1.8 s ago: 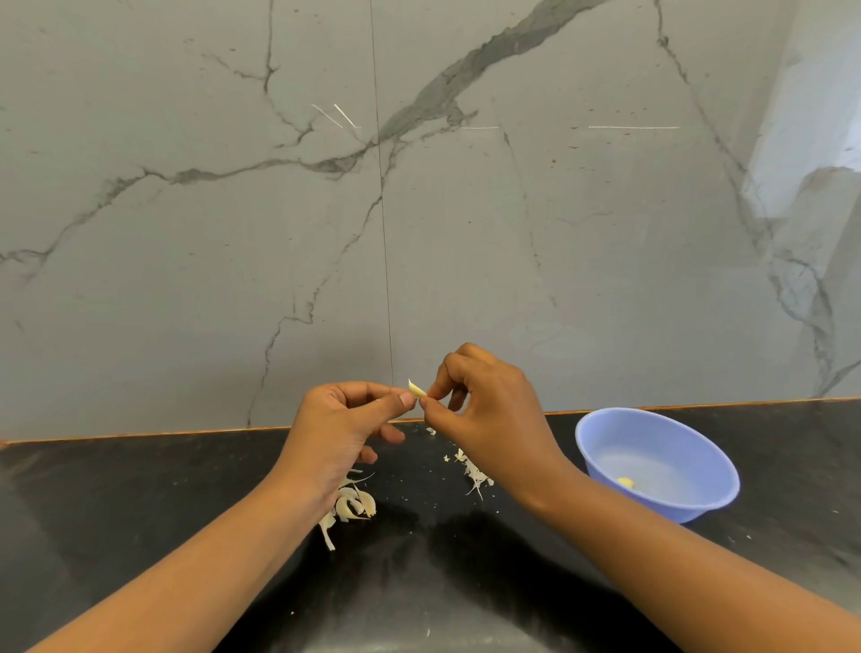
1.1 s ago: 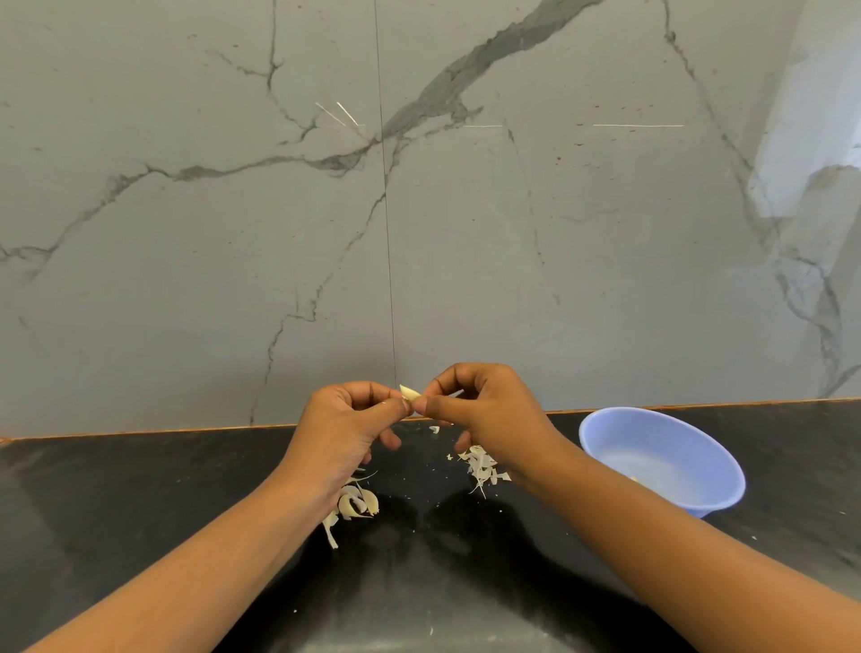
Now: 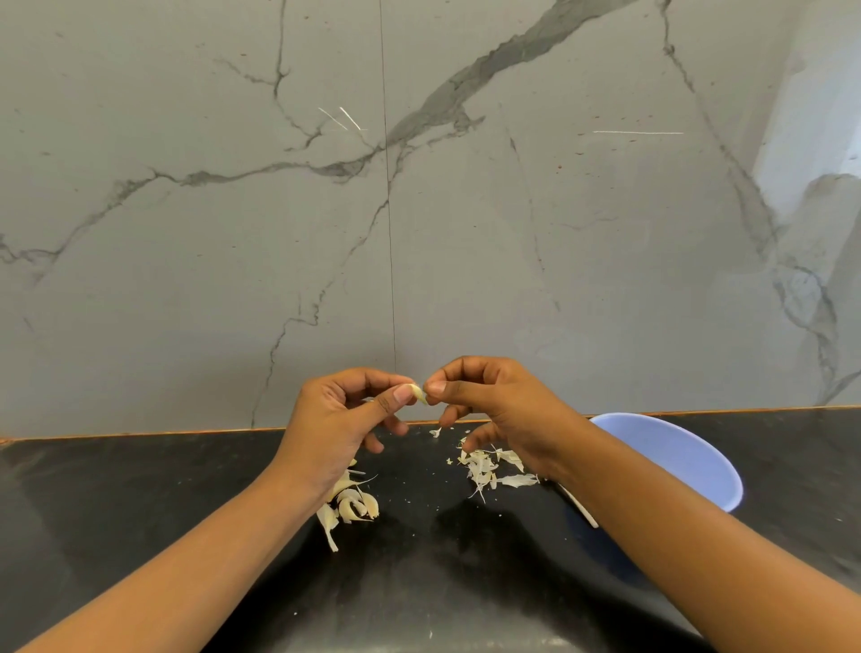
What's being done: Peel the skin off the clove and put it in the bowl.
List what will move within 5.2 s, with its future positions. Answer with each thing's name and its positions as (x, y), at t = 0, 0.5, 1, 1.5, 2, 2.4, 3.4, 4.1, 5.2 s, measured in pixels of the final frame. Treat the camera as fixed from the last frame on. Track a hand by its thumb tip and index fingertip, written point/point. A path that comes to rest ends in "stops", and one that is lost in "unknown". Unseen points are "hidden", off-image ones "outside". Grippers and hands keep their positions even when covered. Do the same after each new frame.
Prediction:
left hand: (407, 394)/(413, 384) (417, 402)/(420, 396) (409, 393)/(411, 393) (406, 392)/(411, 387) (407, 397)/(413, 389) (406, 383)/(417, 400) (414, 391)/(424, 405) (408, 396)/(420, 400) (408, 397)/(415, 402)
right hand: (425, 386)/(423, 389) (421, 400)/(428, 400) (428, 424)/(434, 423) (450, 401)/(442, 394) (431, 396)/(426, 390) (424, 407)/(430, 404) stops

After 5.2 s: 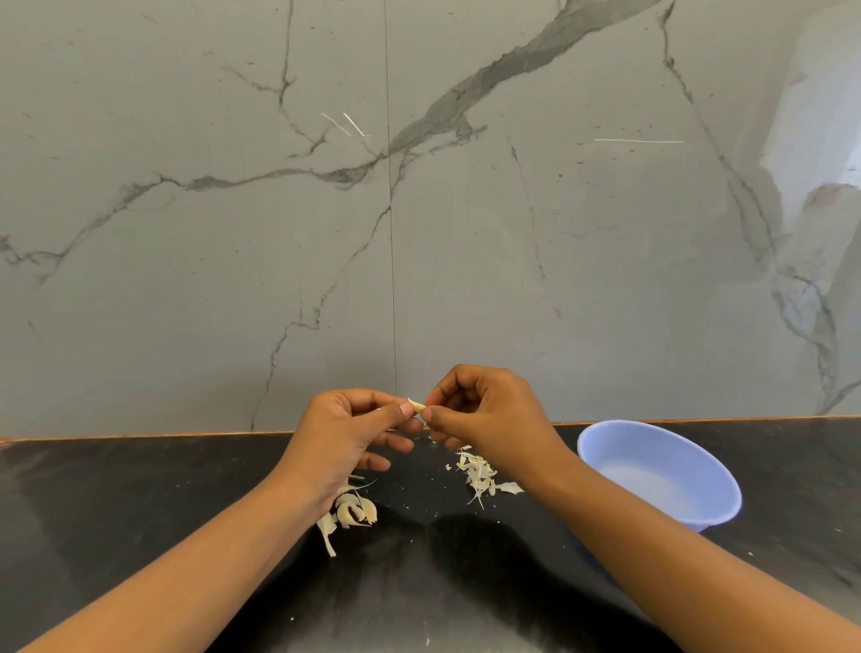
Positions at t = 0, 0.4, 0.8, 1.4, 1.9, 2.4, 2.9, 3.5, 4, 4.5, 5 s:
slender pale yellow garlic clove: (417, 405) (419, 403) (423, 393) (417, 403) (417, 406) (419, 406) (422, 402) (425, 405) (420, 408) (477, 380) (659, 434)
left hand: (408, 402)/(415, 407) (405, 403)/(414, 405) (402, 392)/(410, 395) (407, 400)/(416, 393) (410, 405)/(419, 400) (408, 401)/(416, 397) (411, 400)/(417, 392) (411, 397)/(419, 400) (410, 410)/(412, 394) (422, 397)/(427, 420) (615, 536)/(625, 465)
right hand: (423, 411)/(428, 410) (425, 410)/(427, 411) (427, 399)/(422, 404) (416, 411)/(421, 390) (414, 419)/(423, 408) (413, 414)/(420, 402) (411, 413)/(418, 388) (429, 384)/(428, 394) (423, 405)/(427, 404) (478, 382)/(485, 377) (680, 433)/(680, 431)

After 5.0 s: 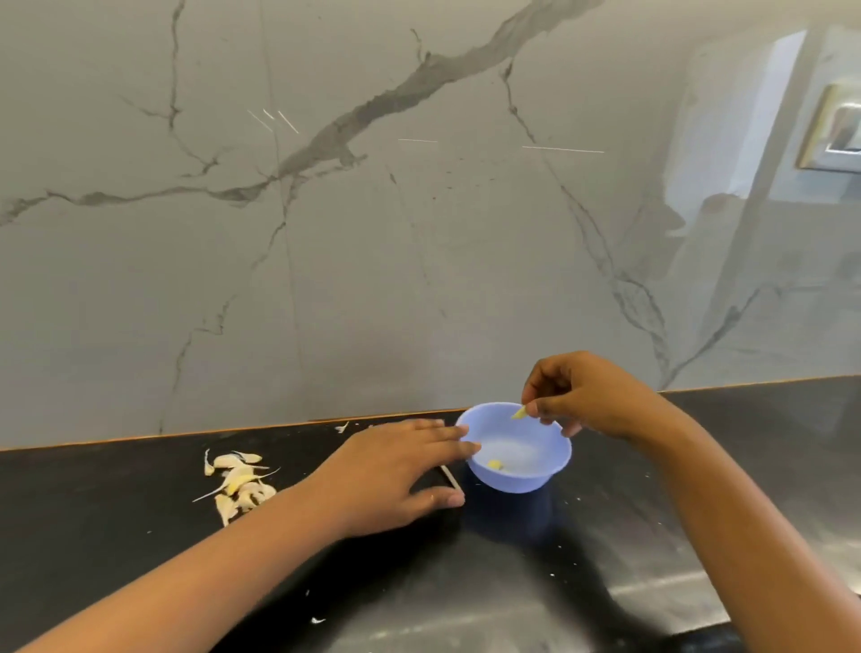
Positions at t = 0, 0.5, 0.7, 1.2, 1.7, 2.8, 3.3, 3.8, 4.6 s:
slender pale yellow garlic clove: (521, 412) (524, 462) stops
small garlic clove with a thin papery tip: (209, 467) (209, 467) (209, 467) (209, 467) (304, 438) (310, 448) hidden hidden (310, 391)
left hand: (469, 494)/(487, 438) (411, 454)/(434, 414) (291, 424)/(291, 421) (218, 435)/(228, 428) (248, 445)/(262, 435) (282, 453)/(290, 439) (285, 459)/(294, 443) (285, 459)/(296, 443) (315, 403)/(317, 384)
right hand: (530, 410)/(529, 407) (500, 395)/(492, 400) (392, 419)/(377, 425) (244, 448)/(248, 439) (314, 431)/(311, 432) (322, 428)/(311, 434) (330, 416)/(317, 421) (322, 437)/(310, 442) (316, 392)/(316, 391)

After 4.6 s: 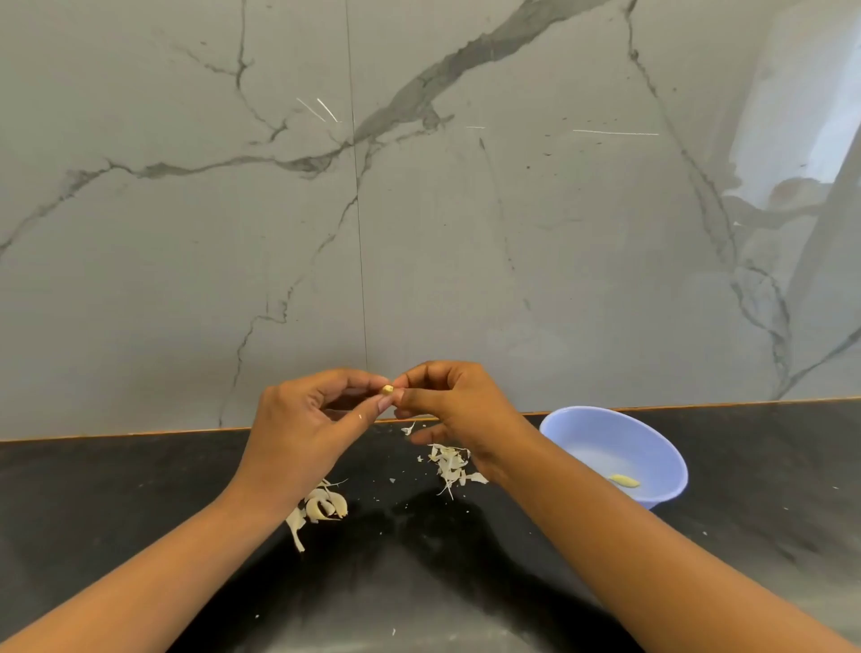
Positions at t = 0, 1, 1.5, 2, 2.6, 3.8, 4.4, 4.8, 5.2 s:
small garlic clove with a thin papery tip: (387, 390) (385, 399) (384, 396) (377, 395) (368, 393) (386, 414) (387, 413) (387, 418) (378, 413)
left hand: (391, 404)/(393, 383) (380, 410)/(389, 385) (380, 401)/(386, 388) (372, 396)/(386, 395) (365, 391)/(374, 391) (379, 415)/(384, 408) (378, 408)/(384, 403) (383, 419)/(389, 410) (372, 412)/(377, 398)
right hand: (389, 390)/(388, 390) (390, 397)/(385, 405) (386, 390)/(382, 405) (403, 412)/(402, 425) (429, 417)/(440, 419) (393, 404)/(390, 413) (391, 396)/(389, 408) (390, 385)/(389, 390) (424, 386)/(418, 384)

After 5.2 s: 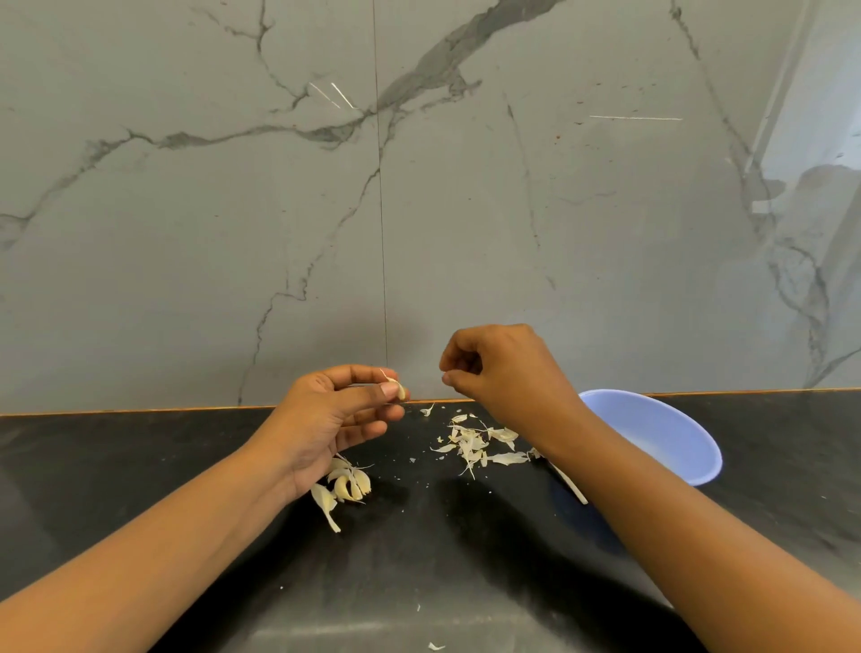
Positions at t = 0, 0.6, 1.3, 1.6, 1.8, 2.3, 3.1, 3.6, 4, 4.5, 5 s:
small garlic clove with a thin papery tip: (400, 390) (401, 379) (406, 380) (406, 380) (413, 394) (409, 395) (414, 403) (413, 404) (409, 398) (411, 405) (411, 412)
left hand: (394, 389)/(398, 377) (390, 377)/(395, 371) (394, 376)/(394, 373) (394, 383)/(397, 373) (403, 396)/(407, 384) (401, 396)/(404, 389) (407, 400)/(409, 393) (408, 404)/(408, 395) (399, 396)/(402, 387) (406, 399)/(405, 393) (405, 408)/(407, 400)
right hand: (446, 366)/(440, 364) (411, 375)/(407, 375) (417, 377)/(420, 383) (417, 373)/(416, 380) (422, 366)/(422, 374) (441, 393)/(443, 388) (412, 396)/(419, 409) (412, 398)/(417, 406) (415, 387)/(415, 395) (408, 396)/(413, 405) (420, 387)/(420, 394)

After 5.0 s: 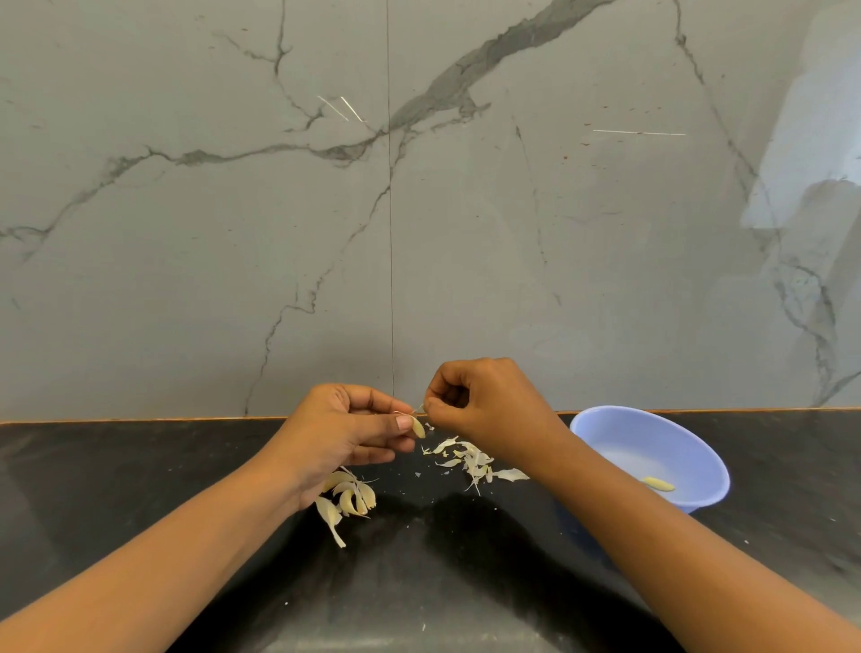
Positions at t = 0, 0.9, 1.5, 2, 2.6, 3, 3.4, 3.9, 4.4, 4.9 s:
small garlic clove with a thin papery tip: (417, 427) (411, 401) (417, 404) (419, 401) (413, 397) (409, 390) (406, 403) (415, 396) (421, 396) (409, 384)
left hand: (412, 422)/(414, 414) (402, 397)/(402, 396) (409, 401)/(409, 398) (406, 402)/(409, 405) (400, 395)/(405, 401) (399, 391)/(406, 400) (401, 396)/(406, 409) (406, 388)/(405, 398) (410, 387)/(406, 400) (392, 376)/(399, 386)
right hand: (427, 401)/(426, 408) (421, 404)/(420, 413) (427, 407)/(424, 415) (430, 405)/(423, 411) (404, 413)/(414, 425) (430, 383)/(422, 384) (409, 392)/(410, 397) (420, 388)/(417, 392) (423, 388)/(418, 395) (418, 377)/(413, 376)

